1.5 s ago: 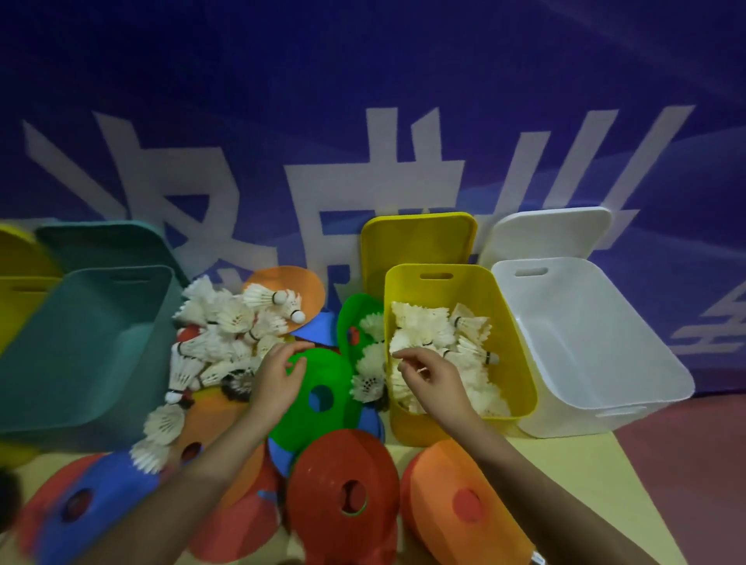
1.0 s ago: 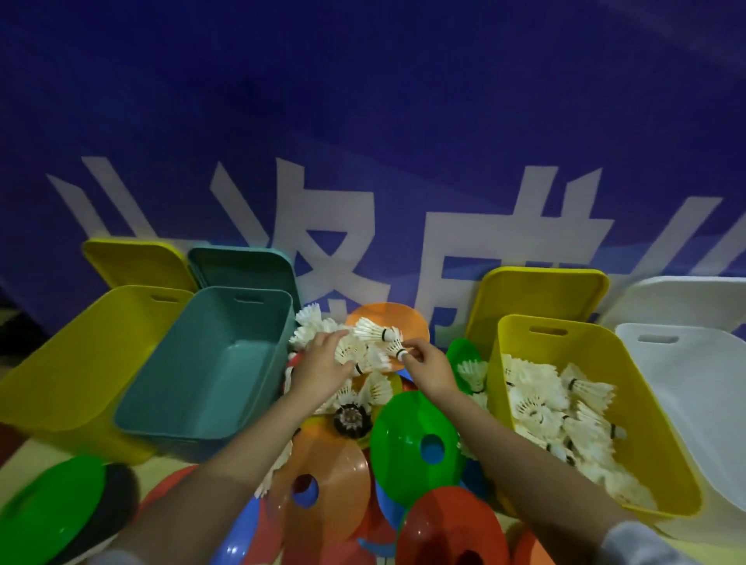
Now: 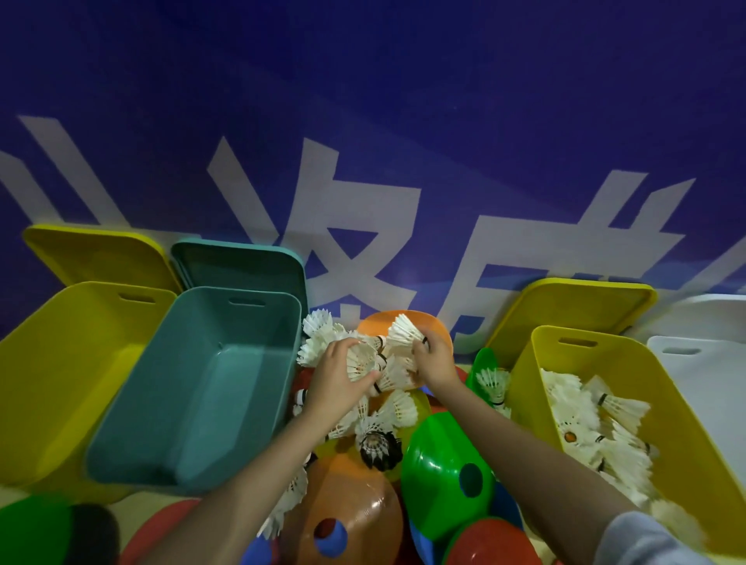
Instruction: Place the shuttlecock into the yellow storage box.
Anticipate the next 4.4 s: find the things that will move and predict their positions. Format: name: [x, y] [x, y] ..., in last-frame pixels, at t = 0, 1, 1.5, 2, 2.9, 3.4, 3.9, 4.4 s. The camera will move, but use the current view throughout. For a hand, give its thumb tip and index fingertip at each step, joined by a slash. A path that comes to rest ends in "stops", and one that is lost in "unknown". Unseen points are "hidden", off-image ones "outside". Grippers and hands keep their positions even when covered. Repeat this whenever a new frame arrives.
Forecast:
white feather shuttlecock: [406, 332] [676, 455] [668, 457] [651, 457] [595, 450] [603, 445] hidden hidden
white feather shuttlecock: [362, 360] [599, 415] [584, 358] [564, 365] [552, 370] stops
left hand: [379, 369]/[359, 338] [623, 427]/[595, 380] [600, 366]/[570, 342] [563, 369]/[559, 336] [557, 414]/[543, 384] [474, 433]/[468, 405] [346, 406]/[337, 369] [348, 404]/[354, 361]
right hand: [416, 340]/[413, 329] [695, 474]/[690, 449] [687, 479]/[677, 449] [668, 478]/[660, 450] [612, 468]/[605, 441] [634, 435]/[625, 417] [433, 404]/[431, 383] [386, 382]/[391, 347]

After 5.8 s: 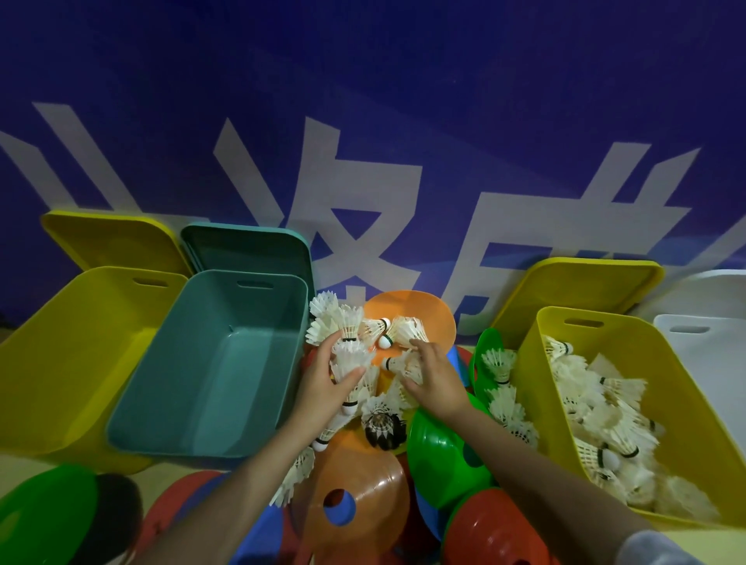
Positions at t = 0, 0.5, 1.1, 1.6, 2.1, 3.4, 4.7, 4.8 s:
white feather shuttlecock: [350, 359] [363, 361] [537, 376] [619, 354] [620, 370] stops
white feather shuttlecock: [404, 365] [420, 356] [633, 382] [688, 435] [679, 436] [628, 396] stops
black feather shuttlecock: [385, 429] [385, 429] [385, 429] [385, 429] [385, 429] [385, 429] [458, 400] [497, 395]
white feather shuttlecock: [340, 415] [340, 415] [340, 415] [340, 415] hidden hidden [370, 406] [410, 393]
left hand: [362, 367]/[343, 328] [375, 372]/[359, 332] [555, 390]/[541, 348] [643, 364]/[609, 324] [626, 378]/[623, 346] [350, 403]/[346, 373] [379, 419]/[366, 385] [417, 413]/[407, 380]
right hand: [401, 375]/[412, 343] [412, 355]/[422, 339] [631, 379]/[645, 367] [711, 444]/[717, 423] [692, 445]/[708, 423] [440, 429]/[438, 397] [453, 395]/[455, 393] [498, 389]/[497, 387]

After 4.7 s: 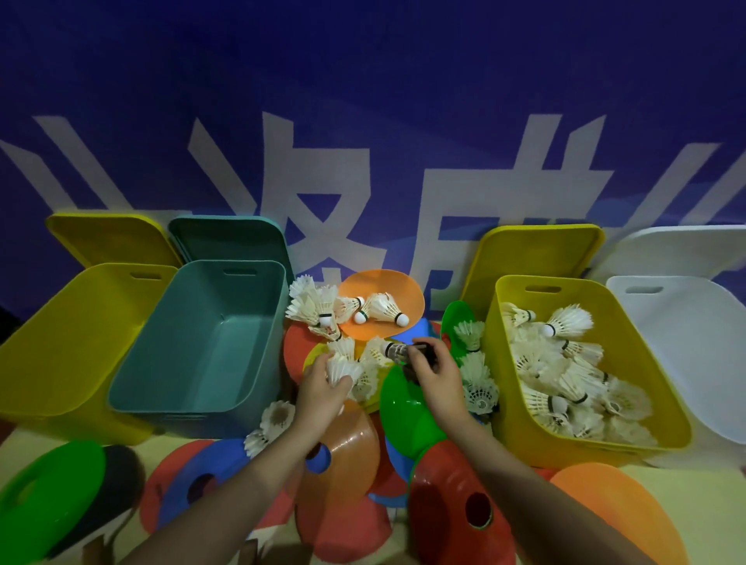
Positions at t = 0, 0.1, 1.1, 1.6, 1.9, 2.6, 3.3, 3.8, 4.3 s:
black feather shuttlecock: [411, 353] [445, 346] [639, 369] [608, 351] [564, 349] [572, 350] stops
white feather shuttlecock: [343, 370] [377, 357] [523, 314] [522, 323] [513, 318] [513, 318] hidden hidden hidden
left hand: [347, 378]/[337, 351] [379, 369]/[371, 343] [533, 320]/[533, 283] [532, 319]/[534, 307] [525, 324]/[536, 307] [340, 371]/[337, 348] [296, 423]/[296, 412] [302, 427]/[290, 424] [294, 413]/[291, 407]
right hand: [408, 350]/[409, 348] [446, 341]/[445, 338] [630, 365]/[637, 351] [604, 349]/[616, 336] [564, 354]/[568, 337] [420, 345]/[421, 330] [330, 381]/[351, 361] [354, 385]/[361, 361] [363, 386]/[368, 362]

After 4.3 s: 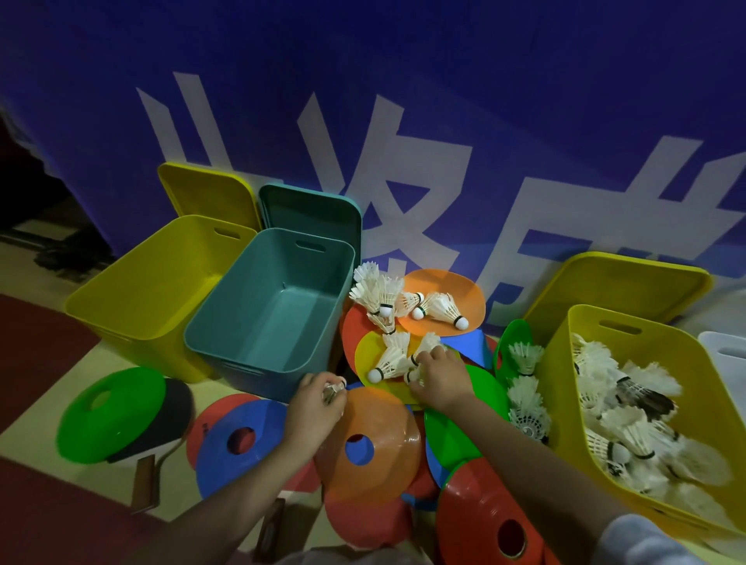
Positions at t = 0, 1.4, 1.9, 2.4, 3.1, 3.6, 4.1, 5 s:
white feather shuttlecock: [333, 391] [673, 422] [650, 416] [616, 449] hidden hidden hidden hidden
white feather shuttlecock: [416, 373] [732, 480] [663, 475] [631, 448] stops
white feather shuttlecock: [308, 421] [308, 421] [308, 421] [308, 421] [308, 421] [308, 421] [308, 429] [408, 415]
white feather shuttlecock: [388, 365] [388, 365] [388, 365] [388, 365] [388, 365] [388, 365] [384, 371] [479, 385]
left hand: [343, 391]/[342, 385] [664, 424]/[665, 412] [646, 419]/[637, 394] [599, 433]/[601, 424] [465, 390]/[478, 378] [311, 419]/[307, 404] [319, 418]/[313, 413] [419, 417]/[419, 395]
right hand: [411, 382]/[419, 360] [745, 487]/outside [663, 476]/[659, 446] [673, 474]/[666, 454] [548, 403]/[545, 389] [403, 391]/[403, 370] [386, 374]/[374, 360] [478, 375]/[482, 354]

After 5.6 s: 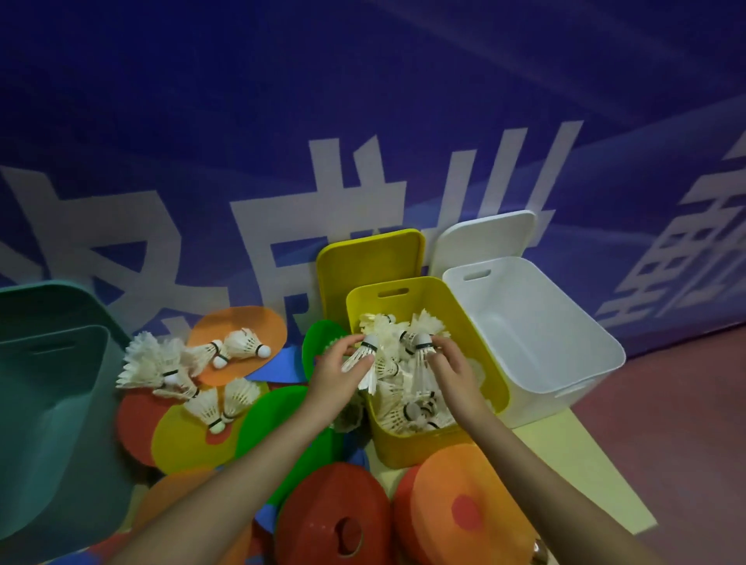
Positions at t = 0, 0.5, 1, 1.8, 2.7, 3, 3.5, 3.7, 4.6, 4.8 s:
white feather shuttlecock: [361, 358] [387, 336] [388, 304] [412, 364] hidden hidden hidden hidden hidden hidden
white feather shuttlecock: [424, 359] [453, 375] [447, 378] [448, 382] hidden hidden hidden hidden hidden hidden
white feather shuttlecock: [206, 409] [206, 409] [206, 409] [206, 409] [206, 409] [204, 408] [201, 406] [202, 408] [350, 326] [381, 321]
white feather shuttlecock: [239, 397] [239, 397] [239, 397] [239, 397] [239, 397] [239, 397] [232, 405] [231, 406] [433, 319] [462, 329]
left hand: [372, 353]/[367, 334] [392, 339]/[388, 319] [394, 306]/[387, 287] [413, 368]/[415, 349] [345, 350]/[340, 322] [222, 386]/[214, 365] [209, 405]/[184, 392] [207, 410]/[182, 395] [357, 330]/[346, 304] [386, 322]/[379, 298]
right hand: [427, 350]/[420, 340] [448, 378]/[444, 367] [459, 385]/[450, 378] [457, 384]/[454, 377] [405, 345]/[398, 337] [283, 365]/[281, 351] [236, 414]/[220, 383] [234, 413]/[228, 389] [430, 322]/[439, 309] [457, 330]/[466, 318]

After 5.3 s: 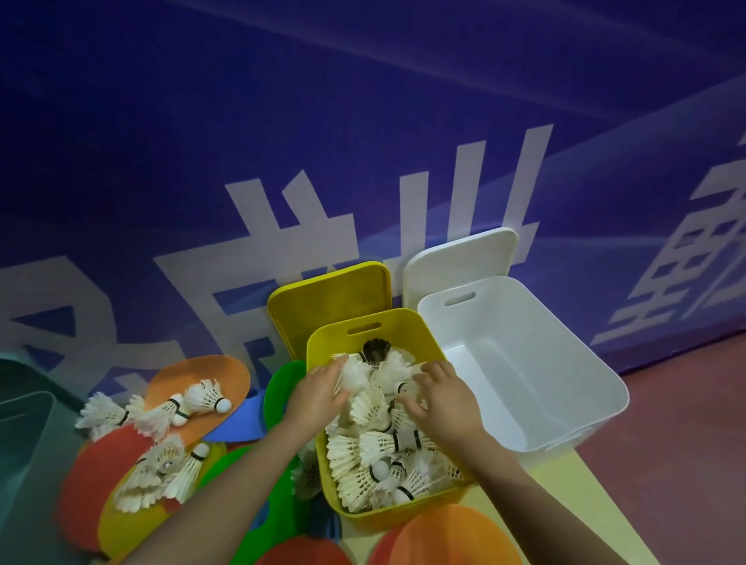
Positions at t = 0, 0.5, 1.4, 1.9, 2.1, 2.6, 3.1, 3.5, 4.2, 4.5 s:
white feather shuttlecock: [138, 493] [138, 493] [141, 482] [143, 477] [145, 480] [140, 484] [316, 417] [388, 471] [344, 454] [344, 454]
white feather shuttlecock: [206, 397] [206, 397] [206, 397] [202, 396] [206, 399] [241, 373] [439, 379] [458, 411] [385, 452] [387, 448]
left hand: [351, 385]/[345, 350] [357, 382]/[347, 353] [163, 461]/[158, 436] [159, 479]/[140, 465] [159, 486]/[135, 466] [147, 486]/[130, 459] [327, 424]/[314, 388] [395, 478]/[398, 448] [329, 446]/[311, 407] [328, 448]/[316, 414]
right hand: [402, 394]/[415, 379] [409, 390]/[413, 380] [261, 414]/[259, 401] [210, 411]/[213, 386] [210, 413]/[214, 381] [232, 388]/[231, 363] [437, 394]/[437, 368] [458, 429]/[460, 396] [396, 465]/[399, 463] [400, 456]/[400, 424]

